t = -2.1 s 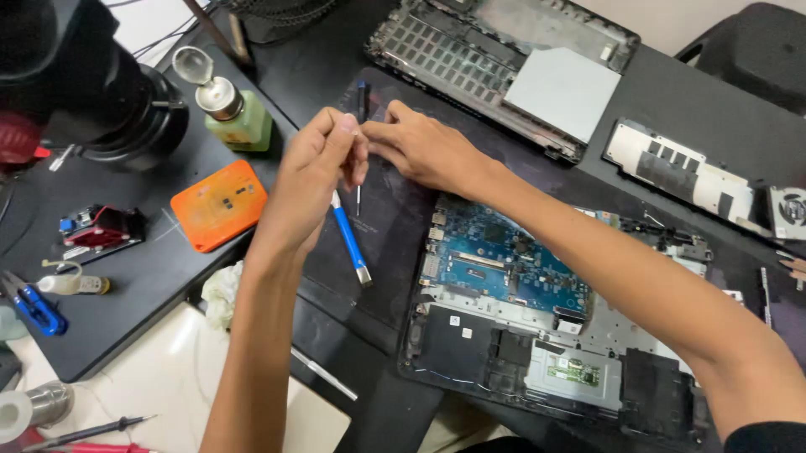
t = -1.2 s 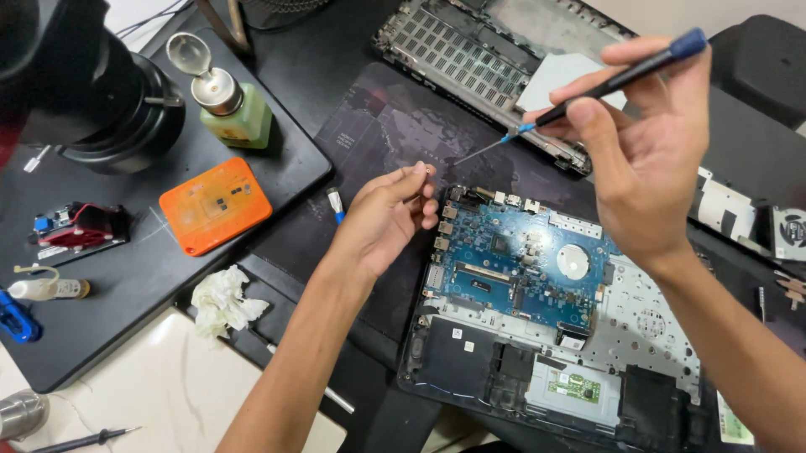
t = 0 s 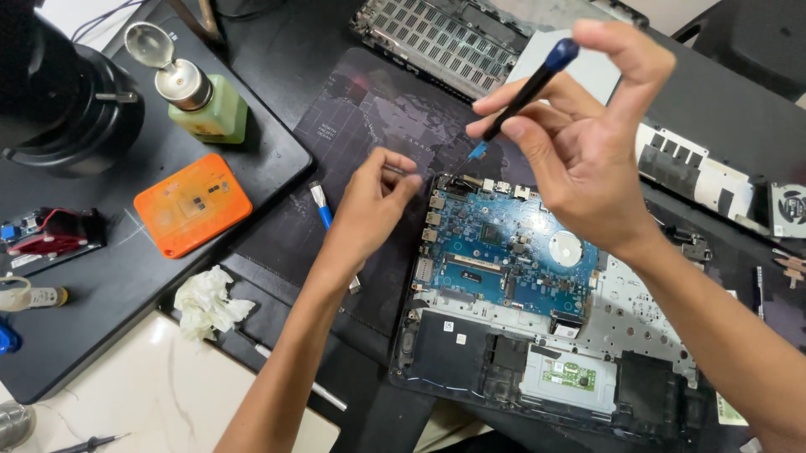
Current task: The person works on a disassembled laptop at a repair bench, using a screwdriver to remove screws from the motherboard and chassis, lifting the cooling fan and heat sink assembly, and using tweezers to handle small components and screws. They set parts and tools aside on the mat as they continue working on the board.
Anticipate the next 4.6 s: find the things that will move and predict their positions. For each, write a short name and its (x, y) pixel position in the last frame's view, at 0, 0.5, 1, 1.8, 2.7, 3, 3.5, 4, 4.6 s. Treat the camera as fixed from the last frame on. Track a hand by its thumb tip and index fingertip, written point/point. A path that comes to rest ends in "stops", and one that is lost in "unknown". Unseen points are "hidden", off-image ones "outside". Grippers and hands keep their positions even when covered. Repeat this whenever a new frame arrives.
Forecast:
black and blue precision screwdriver: (506, 115) (481, 132) (472, 139) (475, 137) (470, 142) (505, 132) (520, 159) (534, 142) (467, 151)
left hand: (417, 180)/(411, 167) (436, 210)/(418, 188) (435, 212)/(421, 195) (434, 211)/(421, 196) (433, 212)/(419, 199) (434, 209)/(417, 199) (434, 210)/(419, 198) (434, 215)/(419, 202) (430, 216)/(412, 200)
right hand: (516, 118)/(582, 57) (481, 144)/(531, 89) (482, 127)/(527, 89) (481, 125)/(527, 88) (476, 140)/(518, 84) (527, 83)/(532, 64) (524, 177)/(505, 158) (528, 158)/(534, 140) (463, 161)/(471, 146)

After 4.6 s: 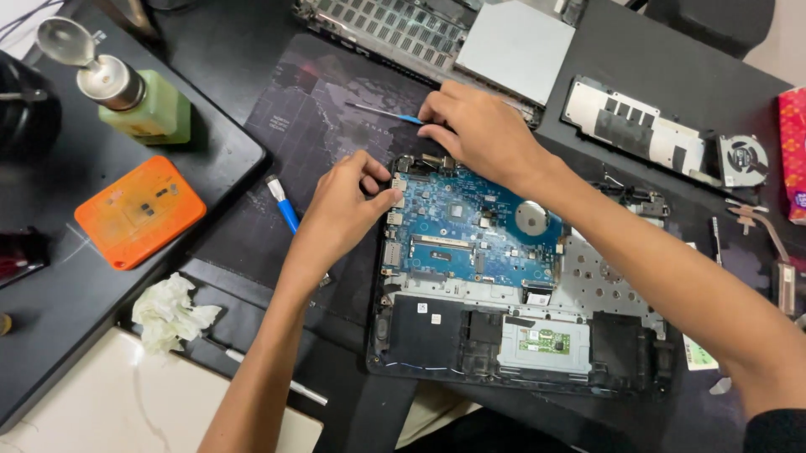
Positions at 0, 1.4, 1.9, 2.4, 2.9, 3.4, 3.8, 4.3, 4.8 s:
dark metal tweezers: (717, 242) (717, 242) (686, 248) (658, 254) (632, 259) (640, 245) (638, 251) stops
left hand: (397, 194)/(378, 179) (584, 269)/(613, 237) (497, 208)/(517, 180) (525, 256)/(539, 225) (522, 306)/(528, 291) (520, 313)/(531, 298) (504, 324)/(527, 304) (501, 333)/(526, 312) (496, 333)/(525, 308)
right hand: (426, 134)/(432, 118) (748, 291)/(777, 264) unknown

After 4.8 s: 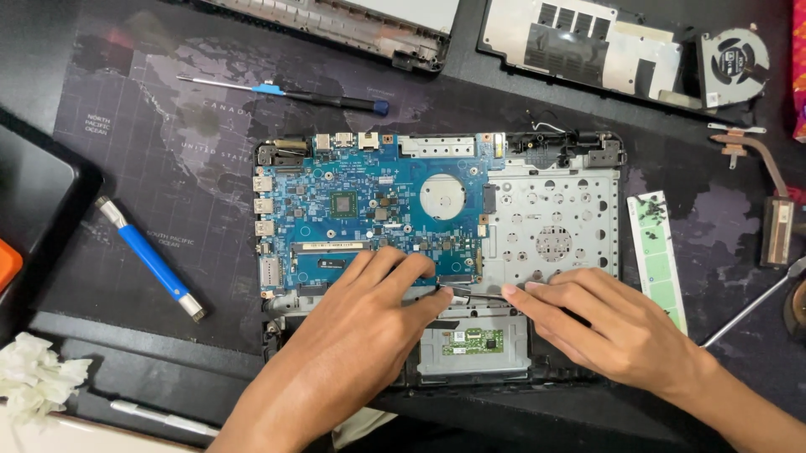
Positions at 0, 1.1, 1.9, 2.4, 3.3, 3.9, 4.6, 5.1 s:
dark metal tweezers: (502, 297) (508, 300) (522, 295) (518, 293) (514, 297) (520, 293) (516, 290) (721, 230)
left hand: (406, 329)/(441, 294) (453, 318)/(440, 284) (450, 309)/(435, 283) (450, 308)/(434, 283) (447, 308)/(440, 283) (433, 329)/(443, 280) (429, 324)/(442, 284) (450, 306)/(455, 276)
right hand: (539, 318)/(515, 286) (537, 325)/(515, 292) (546, 319)/(531, 285) (545, 319)/(525, 282) (544, 321)/(522, 287) (544, 320)/(519, 281) (542, 317)/(518, 279) (712, 244)/(740, 210)

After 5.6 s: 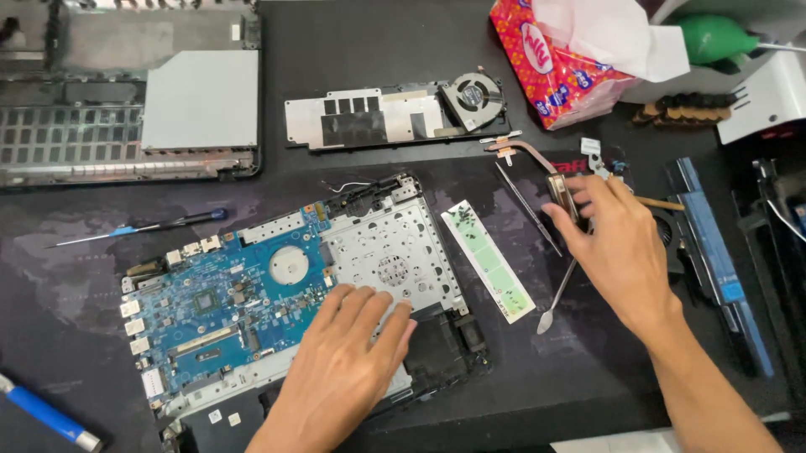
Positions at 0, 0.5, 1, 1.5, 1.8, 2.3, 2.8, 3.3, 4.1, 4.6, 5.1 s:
black and blue precision screwdriver: (142, 229) (142, 229) (142, 229) (142, 229) (142, 229) (142, 229) (150, 213) (577, 137) (569, 177) (564, 183) (606, 182)
copper heat sink with curved pipe: (545, 164) (577, 152) (360, 159) (244, 251) (227, 256) (221, 259) (216, 255) (197, 252) stops
left hand: (407, 333)/(401, 307) (296, 328)/(278, 293) (167, 334)/(153, 294) (175, 353)/(166, 310) (187, 351)/(189, 307) (187, 352)/(193, 310) (186, 345)/(185, 306) (173, 339)/(189, 295) (432, 282)/(452, 246) (432, 274)/(454, 247) (440, 257)/(428, 241)
right hand: (550, 210)/(572, 187) (600, 197)/(604, 173) (392, 171)/(381, 137) (286, 245)/(259, 219) (284, 245)/(257, 218) (266, 253)/(247, 217) (195, 209)/(196, 188) (618, 100)/(602, 91) (589, 176)/(584, 150) (577, 189)/(575, 163) (646, 194)/(639, 159)

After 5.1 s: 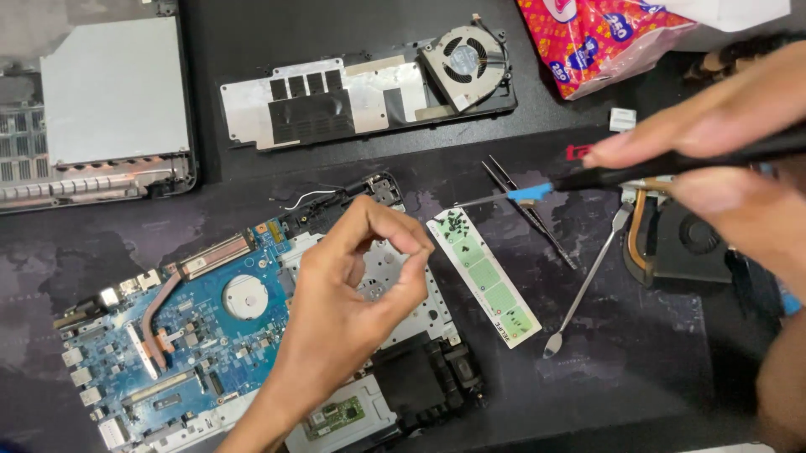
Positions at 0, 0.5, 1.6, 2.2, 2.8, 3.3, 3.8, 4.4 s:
black and blue precision screwdriver: (617, 175) (611, 227) (617, 241) (363, 300) outside outside outside outside
copper heat sink with curved pipe: (170, 283) (170, 283) (170, 283) (170, 283) (188, 284) (194, 281) (187, 281) (201, 271)
tiny black screw: hidden (422, 245) (433, 254) (320, 304) (61, 421) (65, 422) (39, 440) (32, 445)
left hand: (427, 267)/(410, 254) (419, 259)/(405, 249) (416, 256)/(406, 247) (153, 310)/(144, 268) (183, 366)/(143, 312) (184, 366)/(148, 315) (180, 369)/(140, 314) (188, 366)/(151, 303)
right hand: (669, 182)/(660, 142) (701, 231)/(656, 193) (723, 250)/(677, 197) (500, 221)/(474, 219) (123, 338)/(4, 342) (128, 340)/(15, 338) (99, 352)/outside (88, 387)/(17, 366)

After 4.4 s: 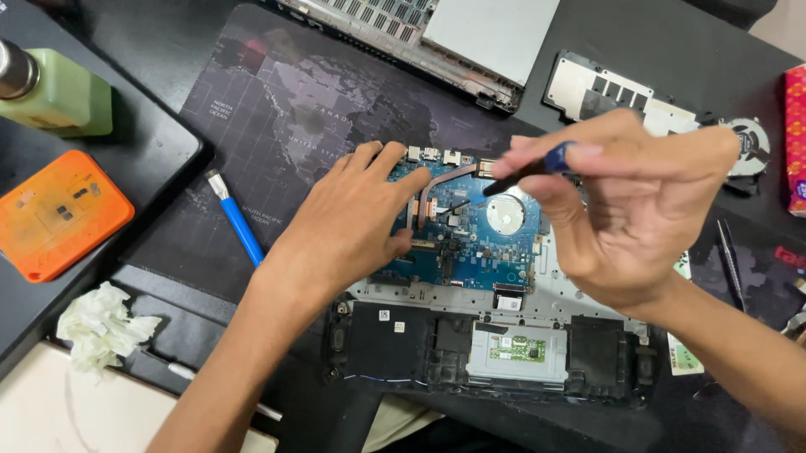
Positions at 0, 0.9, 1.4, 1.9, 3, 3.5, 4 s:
black and blue precision screwdriver: (501, 185) (768, 198) outside outside outside outside outside
left hand: (402, 241)/(424, 172) (428, 228)/(436, 174) (611, 270)/(651, 252) (633, 273)/(668, 257) (648, 278)/(664, 260) (643, 277)/(670, 255) (636, 279)/(661, 258)
right hand: (526, 197)/(558, 146) outside outside outside outside outside outside

